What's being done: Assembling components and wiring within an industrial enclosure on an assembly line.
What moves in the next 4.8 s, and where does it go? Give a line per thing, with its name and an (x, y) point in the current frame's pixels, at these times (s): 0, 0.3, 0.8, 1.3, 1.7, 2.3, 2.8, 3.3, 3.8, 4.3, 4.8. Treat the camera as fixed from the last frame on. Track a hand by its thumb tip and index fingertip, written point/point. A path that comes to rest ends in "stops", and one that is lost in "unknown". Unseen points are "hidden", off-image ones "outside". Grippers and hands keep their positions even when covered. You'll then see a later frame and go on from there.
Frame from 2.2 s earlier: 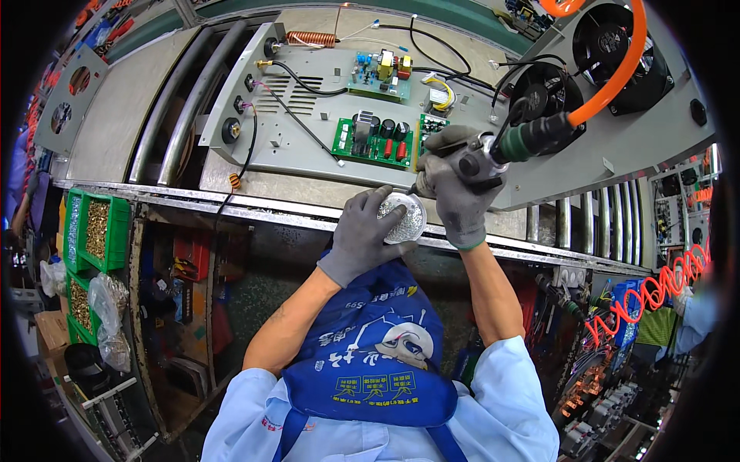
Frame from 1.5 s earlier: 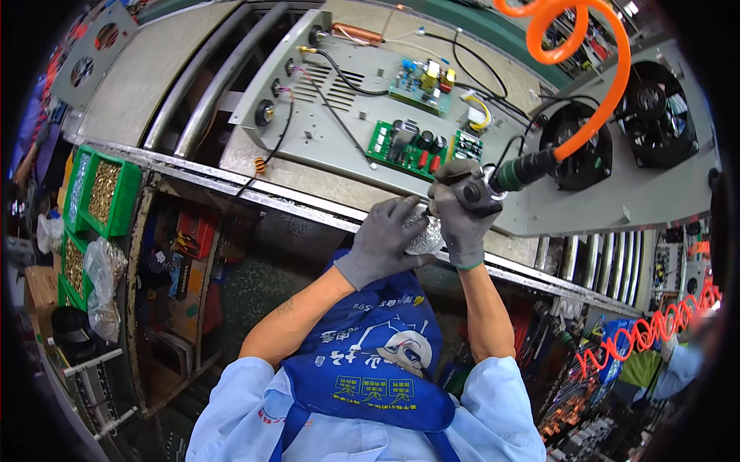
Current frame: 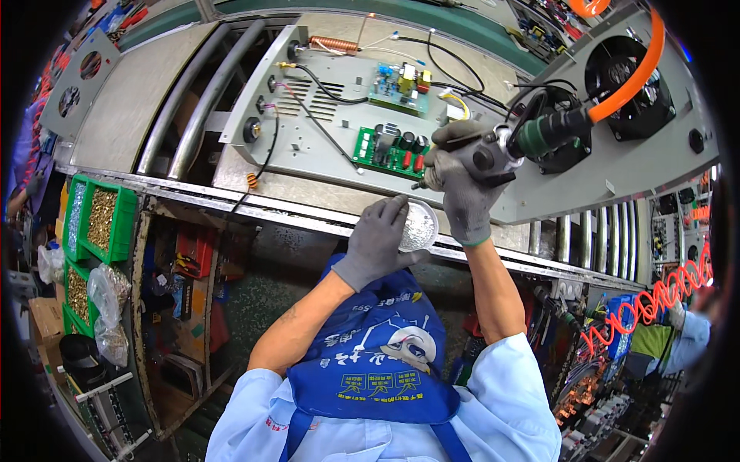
pneumatic screwdriver with orange air hose: (495, 155) (483, 183) (466, 176) (481, 70) (409, 58) (386, 59) (507, 92) (472, 178) (460, 173) (538, 114) (514, 99)
right hand: (431, 151)/(442, 133) (435, 177)/(442, 161) (423, 176)/(431, 169) (420, 69)/(431, 49) (372, 72)/(377, 53) (356, 78)/(361, 71) (436, 97)/(450, 67) (430, 176)/(439, 167) (427, 171)/(436, 175) (501, 109)/(512, 108) (486, 97)/(494, 91)

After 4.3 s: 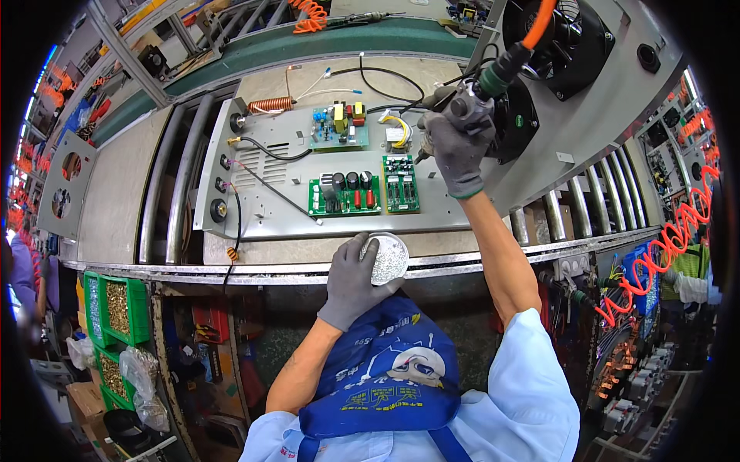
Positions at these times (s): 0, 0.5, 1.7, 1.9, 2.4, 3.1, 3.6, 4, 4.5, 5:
pneumatic screwdriver with orange air hose: (467, 107) (442, 101) (426, 92) (423, 93) (451, 116) (401, 202) (448, 96) (419, 89) (404, 90) (436, 178)
right hand: (428, 118)/(437, 113) (414, 110)/(419, 101) (401, 109)/(404, 95) (399, 108)/(403, 96) (406, 137)/(416, 131) (365, 215)/(366, 206) (404, 104)/(409, 86) (385, 107)/(389, 94) (376, 108)/(381, 99) (383, 192)/(385, 178)

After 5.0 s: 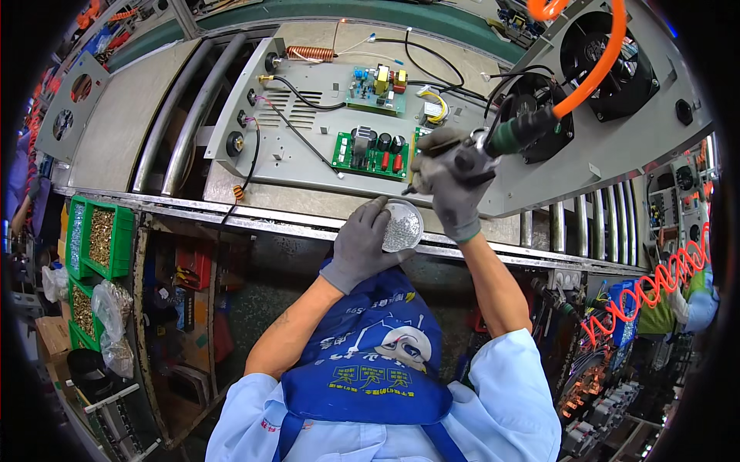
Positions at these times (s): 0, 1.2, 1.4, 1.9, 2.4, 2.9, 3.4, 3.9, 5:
pneumatic screwdriver with orange air hose: (474, 157) (445, 43) (435, 42) (449, 49) (460, 176) (447, 173) (407, 19) (369, 31) (445, 172)
left hand: (408, 250)/(389, 211) (411, 255)/(399, 216) (412, 256)/(400, 217) (410, 252)/(402, 214) (409, 254)/(402, 217) (410, 255)/(402, 218) (413, 256)/(400, 219) (414, 257)/(402, 220) (409, 252)/(388, 209)
right hand: (419, 158)/(425, 144) (414, 50)/(418, 43) (406, 52)/(410, 45) (415, 53)/(422, 46) (414, 174)/(417, 158) (406, 174)/(411, 163) (368, 33)/(374, 23) (342, 48)/(344, 43) (404, 170)/(409, 157)

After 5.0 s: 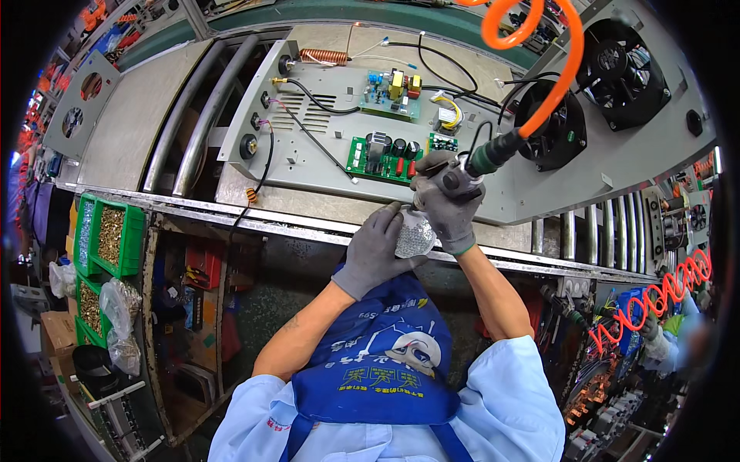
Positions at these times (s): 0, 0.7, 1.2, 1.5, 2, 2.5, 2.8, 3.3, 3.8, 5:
pneumatic screwdriver with orange air hose: (459, 179) (484, 50) (400, 8) (393, 11) (499, 90) (455, 187) (453, 186) (451, 196) (461, 199) (515, 172)
left hand: (421, 258)/(401, 215) (422, 263)/(407, 219) (426, 267)/(410, 225) (425, 266)/(410, 223) (421, 260)/(415, 221) (419, 261)/(413, 223) (420, 262)/(413, 223) (418, 264)/(414, 224) (423, 263)/(414, 227) (389, 231)/(395, 224)
right hand: (419, 176)/(424, 163) (427, 58)/(435, 43) (374, 22)/(378, 14) (369, 22)/(375, 20) (433, 95)/(441, 75) (414, 187)/(421, 167) (412, 187)/(418, 168) (412, 193)/(418, 177) (425, 191)/(430, 178) (475, 172)/(478, 146)

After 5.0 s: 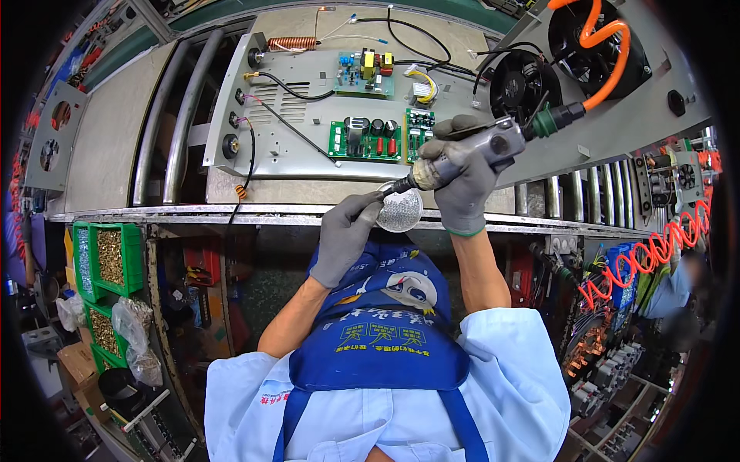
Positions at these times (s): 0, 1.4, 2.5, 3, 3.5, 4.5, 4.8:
pneumatic screwdriver with orange air hose: (491, 147) (486, 38) (455, 19) (457, 4) outside outside outside
small round dish of screws: (398, 208) (399, 212) (410, 228) (407, 227) (407, 233) (391, 211) (254, 234)
left hand: (376, 208)/(382, 201) (390, 217)/(385, 195) (396, 240)/(403, 213) (402, 245)/(402, 212) (392, 247)/(399, 217) (392, 241)/(375, 226) (280, 245)/(252, 243)
right hand: (452, 150)/(454, 124) (433, 27)/(445, 12) (414, 21)/(419, 4) (406, 2)/outside outside (438, 80)/(438, 66) (505, 157)/(506, 145)

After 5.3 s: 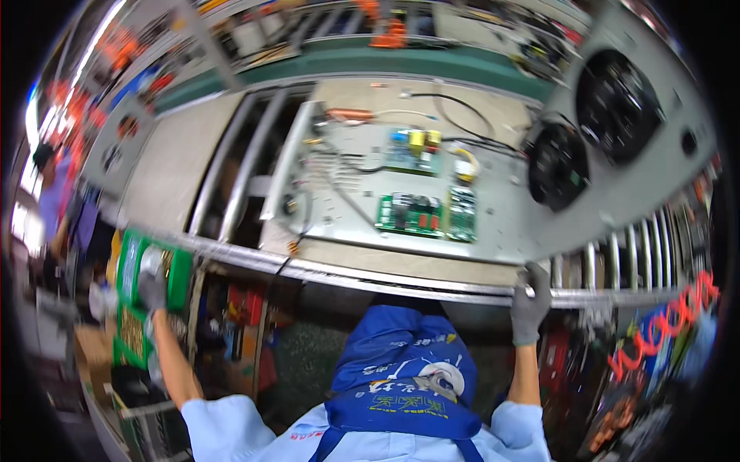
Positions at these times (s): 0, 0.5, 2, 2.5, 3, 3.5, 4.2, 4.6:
yellow and white wire harness with connector: (471, 158) (471, 158) (471, 158) (478, 160) (486, 163) (477, 162) (469, 167) (470, 169)
left hand: (162, 266)/(154, 279) (191, 243)/(178, 237) (312, 234)/(286, 227) (471, 214)/(474, 183) (485, 186)/(486, 170) (475, 175)/(468, 166) (469, 163)/(456, 171) (466, 178)/(455, 182)
right hand: (524, 281)/(530, 265) (496, 251)/(497, 239) (512, 164)/(507, 159) (490, 195)/(487, 171) (498, 154)/(499, 144) (496, 183)/(490, 177) (475, 186)/(473, 178) (474, 187)/(473, 181)

